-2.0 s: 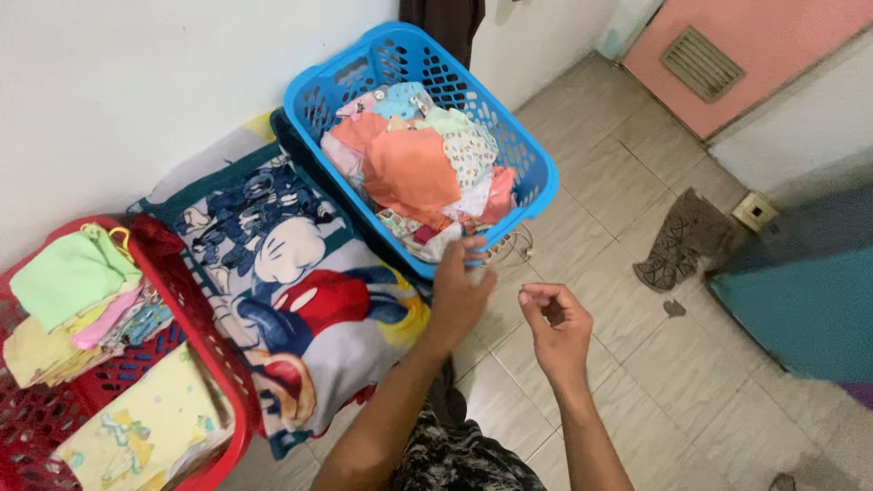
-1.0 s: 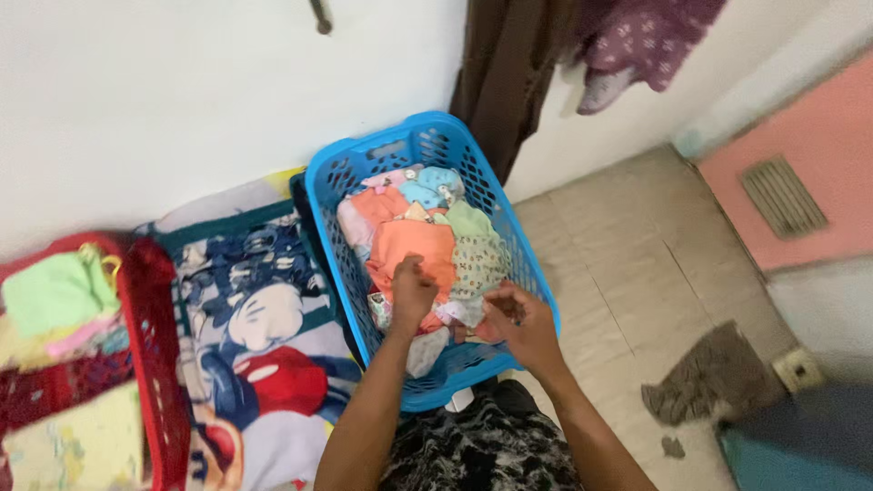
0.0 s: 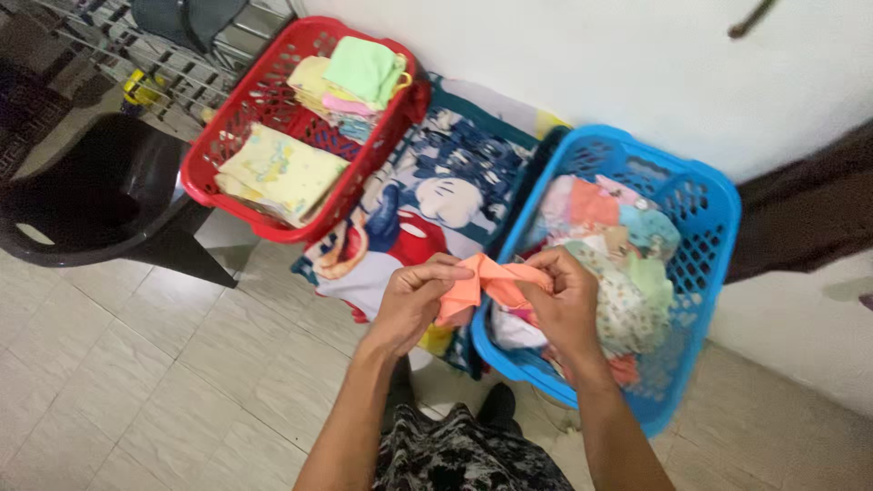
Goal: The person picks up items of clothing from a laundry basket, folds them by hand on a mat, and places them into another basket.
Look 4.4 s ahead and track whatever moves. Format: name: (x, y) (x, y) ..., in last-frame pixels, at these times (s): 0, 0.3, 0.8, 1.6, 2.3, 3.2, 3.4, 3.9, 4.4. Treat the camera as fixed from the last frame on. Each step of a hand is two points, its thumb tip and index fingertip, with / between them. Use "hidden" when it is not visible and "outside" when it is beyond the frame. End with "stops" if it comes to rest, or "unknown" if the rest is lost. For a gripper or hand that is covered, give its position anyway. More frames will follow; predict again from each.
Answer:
orange baby shirt: (484, 284) (382, 229) (368, 178) (430, 146) (444, 154) (458, 178) (457, 172) (408, 128) (377, 154)
left hand: (455, 285)/(465, 279) (388, 251)/(370, 207) (345, 202)/(346, 166) (427, 180)/(409, 155) (424, 165)/(418, 155) (407, 229)/(401, 217) (407, 223)/(395, 212) (388, 94)/(380, 83) (384, 120)/(387, 111)
right hand: (519, 277)/(525, 268) (387, 222)/(394, 215) (412, 161)/(420, 165) (451, 229)/(465, 228) (480, 168)/(489, 175) (475, 240)/(482, 231) (466, 240)/(478, 223) (442, 186)/(437, 166) (393, 134)/(395, 126)

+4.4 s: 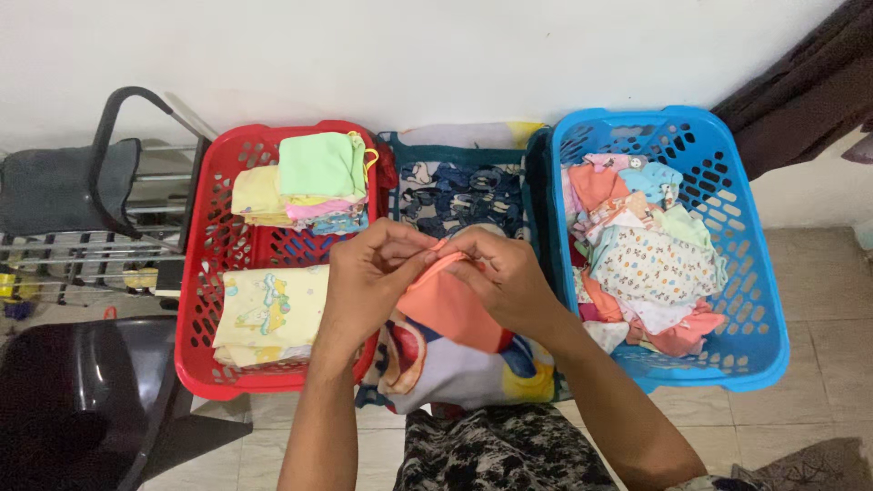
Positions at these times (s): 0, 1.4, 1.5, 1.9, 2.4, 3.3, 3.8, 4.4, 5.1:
orange baby shirt: (450, 300) (470, 278) (476, 282) (471, 183) (470, 241) (456, 238) (432, 230) (232, 227) (274, 204)
left hand: (427, 253)/(426, 241) (440, 277)/(433, 274) (446, 269)/(440, 265) (447, 173)/(438, 169) (455, 315)/(458, 307) (431, 227)/(428, 226) (426, 247)/(419, 221) (284, 251)/(289, 237) (291, 214)/(278, 212)
right hand: (447, 264)/(445, 254) (502, 271)/(498, 262) (507, 271)/(503, 264) (499, 175)/(497, 170) (502, 299)/(501, 294) (464, 220)/(469, 203) (442, 233)/(444, 223) (257, 225)/(259, 190) (298, 260)/(304, 241)

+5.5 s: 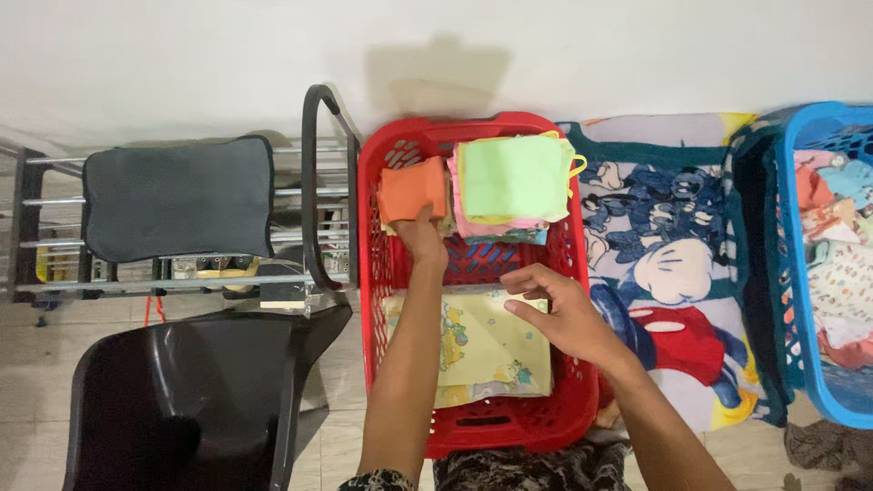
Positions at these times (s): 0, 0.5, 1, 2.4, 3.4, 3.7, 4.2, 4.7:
orange baby shirt: (412, 190) (403, 174) stops
patterned baby vest with mint trim: (843, 273) (843, 273) (843, 273) outside outside (756, 441) (718, 349) (735, 150)
left hand: (429, 200)/(393, 193) (488, 285)/(465, 270) (803, 387)/(807, 362) outside outside (778, 460)/(749, 407) (631, 321)/(627, 308) (631, 224)/(617, 194)
right hand: (508, 307)/(505, 281) (577, 327)/(576, 299) (843, 463)/(851, 437) outside outside (772, 425)/(760, 417) (842, 310)/(861, 297) (826, 210)/(840, 187)

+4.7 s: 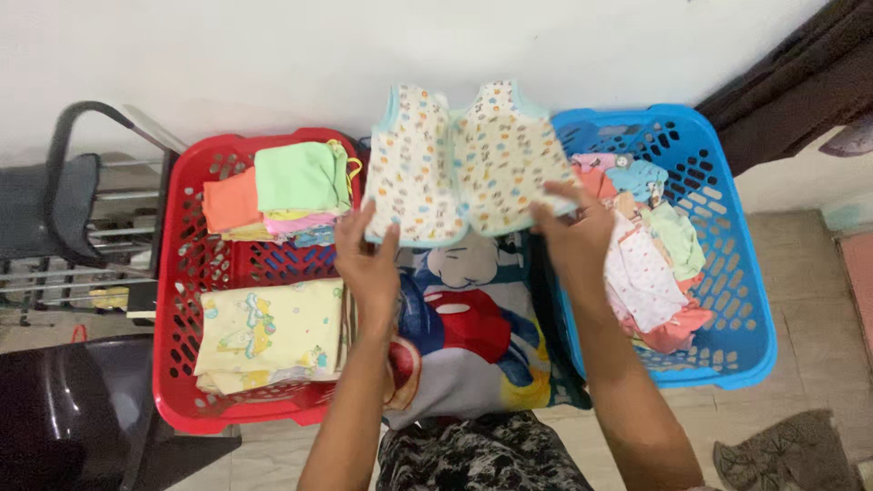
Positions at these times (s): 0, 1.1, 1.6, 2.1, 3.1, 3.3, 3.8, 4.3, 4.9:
patterned baby vest with mint trim: (464, 166) (455, 267) (453, 265) (423, 275) (438, 342) (433, 327) (451, 207) (453, 278) (443, 286)
left hand: (395, 229)/(372, 204) (416, 223)/(398, 211) (432, 231)/(430, 229) (410, 245)/(380, 204) (414, 349)/(405, 295) (415, 292)/(411, 260) (427, 278)/(437, 255) (437, 311)/(431, 301) (423, 271)/(413, 263)
right hand: (538, 209)/(547, 190) (483, 212)/(499, 195) (454, 232)/(452, 219) (450, 301)/(448, 292) (465, 367)/(450, 322) (467, 296)/(467, 279) (492, 266)/(488, 258) (485, 307)/(486, 297) (439, 278)/(447, 259)

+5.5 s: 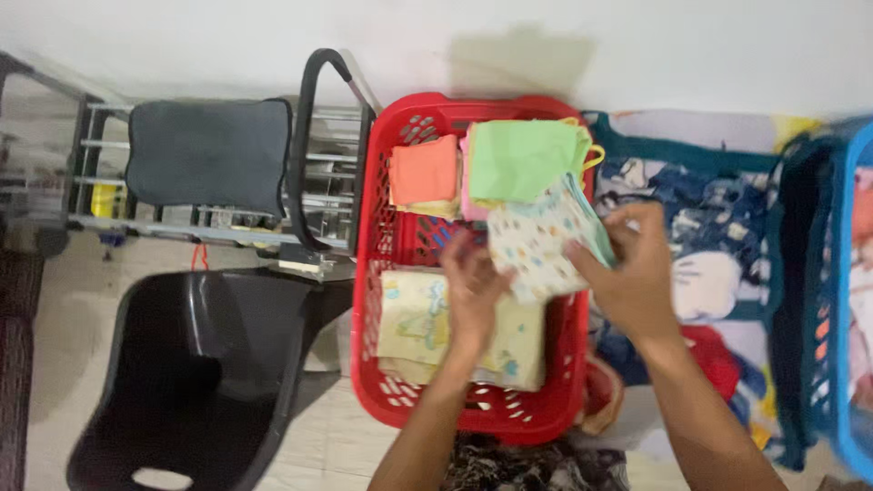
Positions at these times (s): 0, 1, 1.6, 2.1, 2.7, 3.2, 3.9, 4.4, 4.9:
patterned baby vest with mint trim: (546, 243) (430, 143) stops
white baby shirt with orange dots: outside outside outside outside outside outside outside (725, 440) (716, 303)
left hand: (510, 275)/(468, 236) (432, 183)/(424, 134) outside outside outside outside outside outside/(809, 468) (678, 342)/(670, 342)
right hand: (570, 248)/(604, 227) (446, 193)/(435, 157) outside outside outside outside outside outside/(806, 462) outside

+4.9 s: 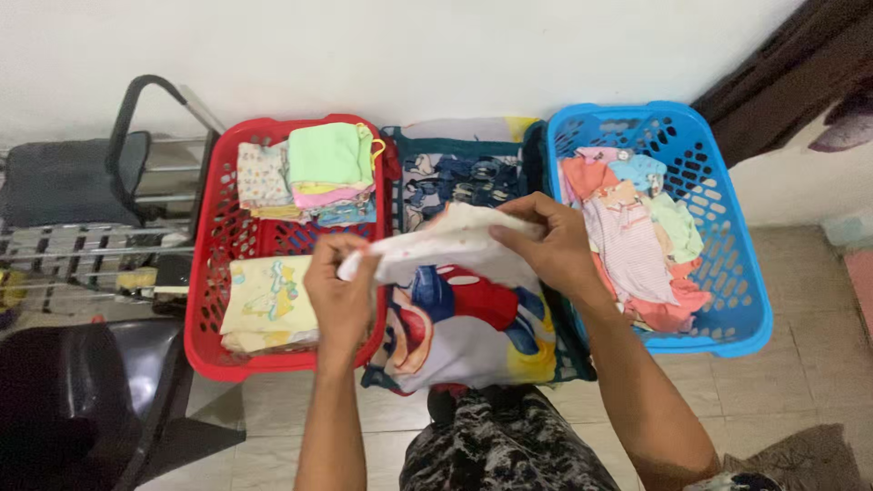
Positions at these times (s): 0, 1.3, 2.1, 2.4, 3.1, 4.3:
white baby shirt with orange dots: (439, 241) (496, 242) (479, 251) (466, 200) (462, 216) (462, 221)
left hand: (376, 252)/(366, 250) (469, 253)/(443, 234) (407, 244)/(411, 235) (419, 158)/(413, 157) (429, 282)/(427, 277) (418, 279)/(419, 266)
right hand: (497, 227)/(505, 212) (521, 195)/(513, 176) (548, 228)/(548, 224) (535, 153)/(545, 149) (502, 282)/(499, 265) (397, 208)/(418, 191)

